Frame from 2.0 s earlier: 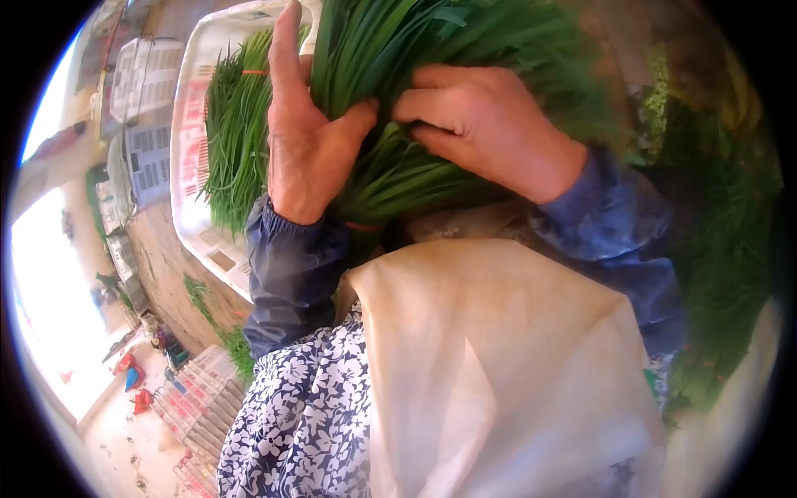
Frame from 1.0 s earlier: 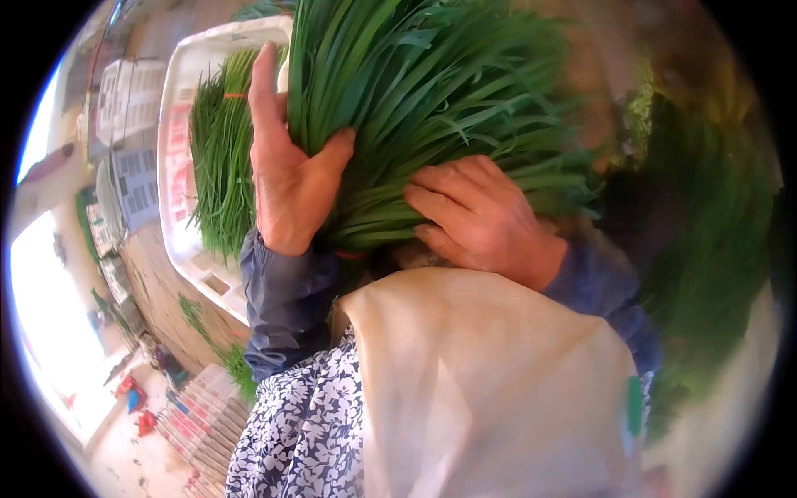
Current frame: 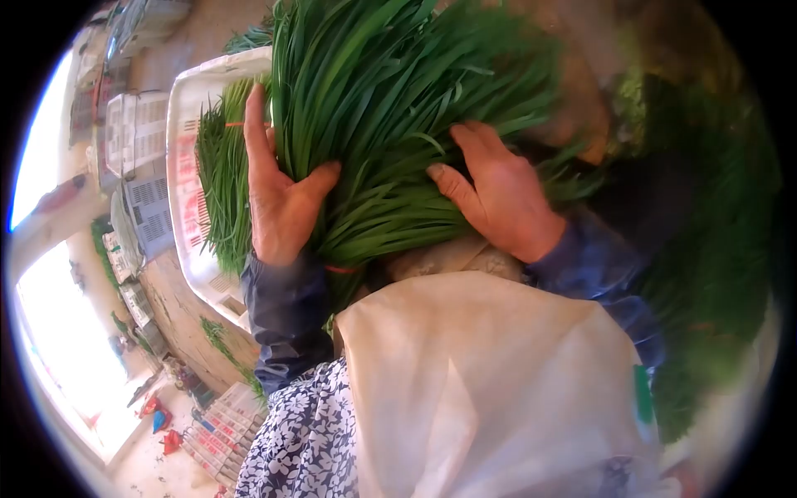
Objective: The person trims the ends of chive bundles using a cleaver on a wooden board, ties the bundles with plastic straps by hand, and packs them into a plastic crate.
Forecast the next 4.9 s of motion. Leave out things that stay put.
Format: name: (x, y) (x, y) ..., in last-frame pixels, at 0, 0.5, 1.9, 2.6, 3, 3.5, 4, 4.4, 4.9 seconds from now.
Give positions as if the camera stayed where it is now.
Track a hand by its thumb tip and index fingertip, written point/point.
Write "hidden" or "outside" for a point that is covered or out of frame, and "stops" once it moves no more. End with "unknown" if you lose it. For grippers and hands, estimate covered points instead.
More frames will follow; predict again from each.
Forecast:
chive bundle tied with red strap: (380, 156) (355, 141) (374, 139) (363, 147) (378, 120) (378, 128) (305, 175) (341, 192) (360, 172)
left hand: (327, 166)/(258, 84) (335, 168)/(275, 88) (310, 160)/(256, 90) (318, 172)/(245, 92) (328, 168)/(259, 91) (335, 171)/(265, 89) (229, 203)/(181, 147) (247, 264)/(240, 241) (252, 264)/(141, 191)
right hand: (432, 175)/(457, 128) (409, 225)/(371, 177) (423, 220)/(416, 157) (411, 79)/(412, 51) (450, 107)/(446, 90) (414, 35)/(415, 26) (424, 114)/(335, 17) (356, 257)/(265, 218) (360, 264)/(298, 207)

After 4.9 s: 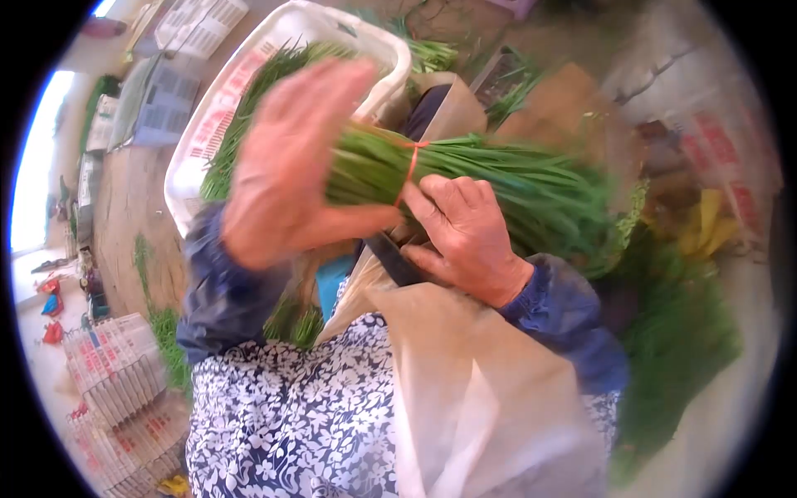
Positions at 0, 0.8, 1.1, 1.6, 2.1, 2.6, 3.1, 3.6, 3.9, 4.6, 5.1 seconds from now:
chive bundle tied with red strap: (479, 184) (453, 206) (473, 200) (485, 208) (445, 213) (508, 130) (615, 146) (553, 30) (451, 205) (428, 190) (437, 186)
left hand: (371, 193)/(372, 63) (369, 172)/(371, 112) (381, 207)/(402, 174) (396, 224)/(403, 196) (253, 211)/(262, 191) (434, 157)/(463, 79) (607, 138)/(616, 118) outside (409, 203)/(441, 143) (420, 216)/(444, 143) (415, 219)/(432, 145)
right hand: (420, 247)/(419, 178) (429, 157)/(405, 154) (418, 182)/(396, 168) (400, 210)/(377, 192) (456, 229)/(449, 168) (560, 159)/(562, 108) (690, 150)/(695, 134) (687, 172)/(690, 164) (492, 244)/(507, 159) (522, 213)/(549, 184) (485, 183)/(497, 177)

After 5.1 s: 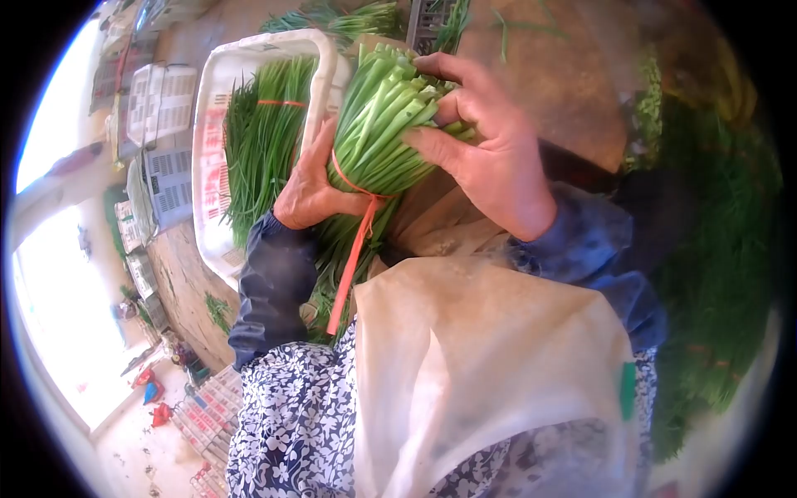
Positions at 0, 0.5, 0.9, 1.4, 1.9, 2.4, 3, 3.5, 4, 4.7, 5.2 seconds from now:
chive bundle tied with red strap: (371, 168) (393, 152) (404, 151) (389, 156) (389, 165) (364, 166) (358, 158) (363, 160) (378, 165) (358, 169) (377, 163)
left hand: (378, 206)/(368, 120) (397, 203)/(353, 108) (402, 207)/(370, 110) (383, 206)/(345, 108) (382, 216)/(338, 117) (373, 219)/(349, 160) (373, 216)/(348, 154) (369, 213)/(340, 145) (387, 213)/(330, 139) (377, 207)/(333, 125) (380, 208)/(341, 124)
right hand: (412, 141)/(428, 125) (454, 147)/(463, 141) (506, 148)/(512, 147) (723, 150)/(725, 141) (441, 104)/(436, 99) (674, 71)/(677, 74) (467, 141)/(458, 131) (661, 124)/(660, 87) (523, 78)/(522, 68) (413, 102)/(406, 104) (617, 91)/(615, 93)

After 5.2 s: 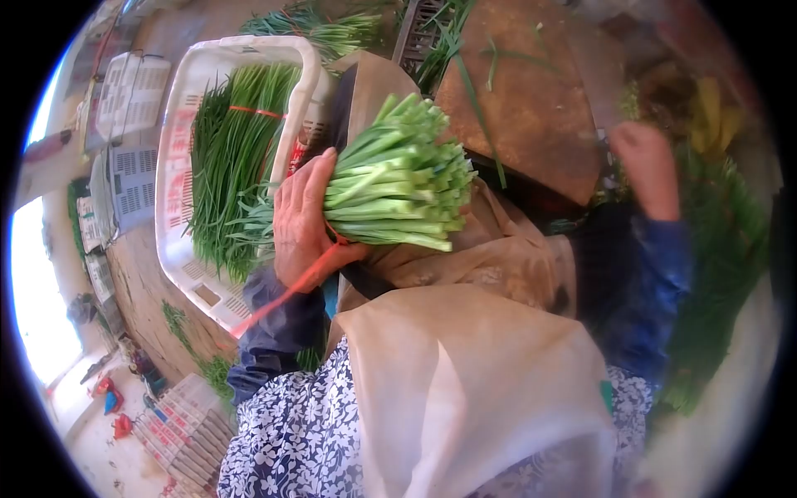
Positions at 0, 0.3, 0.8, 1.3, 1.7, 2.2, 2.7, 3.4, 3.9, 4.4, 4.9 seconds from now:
chive bundle tied with red strap: (361, 193) (355, 208) (350, 220) (361, 211) (357, 208) (339, 207) (342, 176) (338, 169) (344, 190) (290, 198) (343, 218)
left hand: (360, 238)/(329, 150) (376, 236)/(350, 154) (370, 240)/(350, 162) (382, 239)/(363, 172) (387, 234)/(365, 168) (382, 245)/(351, 176) (359, 229)/(300, 144) (351, 219)/(317, 139) (338, 251)/(321, 127) (314, 247)/(262, 152) (339, 264)/(353, 158)
right hand: (603, 137)/(600, 138) (463, 117)/(431, 78) (406, 155)/(417, 140) (451, 110)/(443, 88) (417, 143)/(406, 126) (487, 91)/(477, 82) (489, 156)/(468, 117) (466, 60)/(472, 55) (391, 153)/(405, 72) (319, 90)/(322, 70) (370, 120)/(342, 89)

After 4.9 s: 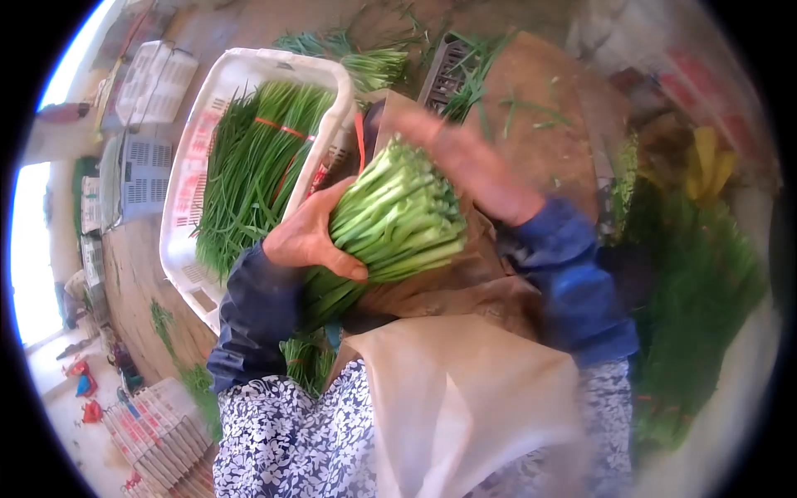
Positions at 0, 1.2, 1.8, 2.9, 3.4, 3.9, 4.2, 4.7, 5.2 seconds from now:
chive bundle tied with red strap: (374, 237) (307, 213) (196, 181) (266, 128) hidden hidden hidden (704, 214) hidden
chive bundle tied with red strap: hidden hidden hidden (723, 316) (723, 316) (723, 316) (729, 308) (735, 274) (612, 31)
left hand: (366, 278)/(387, 184) (312, 232)/(259, 147) (187, 159)/(179, 129) (334, 89)/(320, 78) (323, 80)/(312, 68) (258, 64)/(248, 53) (246, 32)/(245, 16) (723, 252)/(719, 200) (643, 54)/outside
right hand: (413, 150)/(390, 118) (301, 261)/(309, 159) (316, 214)/(293, 187) (431, 174)/(437, 144) (641, 329)/(652, 322) (734, 309)/(744, 327) (732, 305)/(742, 313) (733, 329)/(745, 307) (587, 198)/(606, 177)

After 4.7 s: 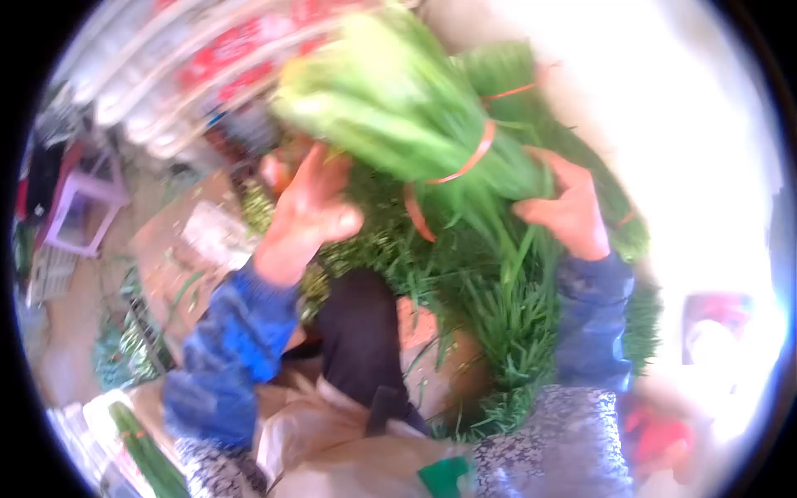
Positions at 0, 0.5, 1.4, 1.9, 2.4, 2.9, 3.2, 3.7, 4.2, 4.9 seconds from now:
chive bundle tied with red strap: (455, 149) (91, 296) (168, 315) (174, 330) (182, 332) (184, 327) (180, 323) (175, 315) (177, 324) (174, 322)
steel cleaver: (219, 237) (219, 237) (237, 290) (232, 307) (215, 302) (225, 268) (255, 259) (215, 251) (243, 272) (211, 240)
left hand: (348, 219)/(323, 148) (92, 317)/(45, 258) (212, 294)/(174, 242) (235, 323)/(194, 274) (233, 319)/(200, 286) (213, 301)/(201, 287) (231, 320)/(203, 283) stops
right hand: (521, 205)/(514, 154) (272, 296)/(262, 264) (271, 339)/(280, 334) (269, 347)/(278, 345) (254, 336)/(270, 335) (252, 313)/(266, 312) (279, 298)/(292, 295) (241, 292)/(251, 289) (261, 303)/(274, 299) (226, 258)/(233, 253)

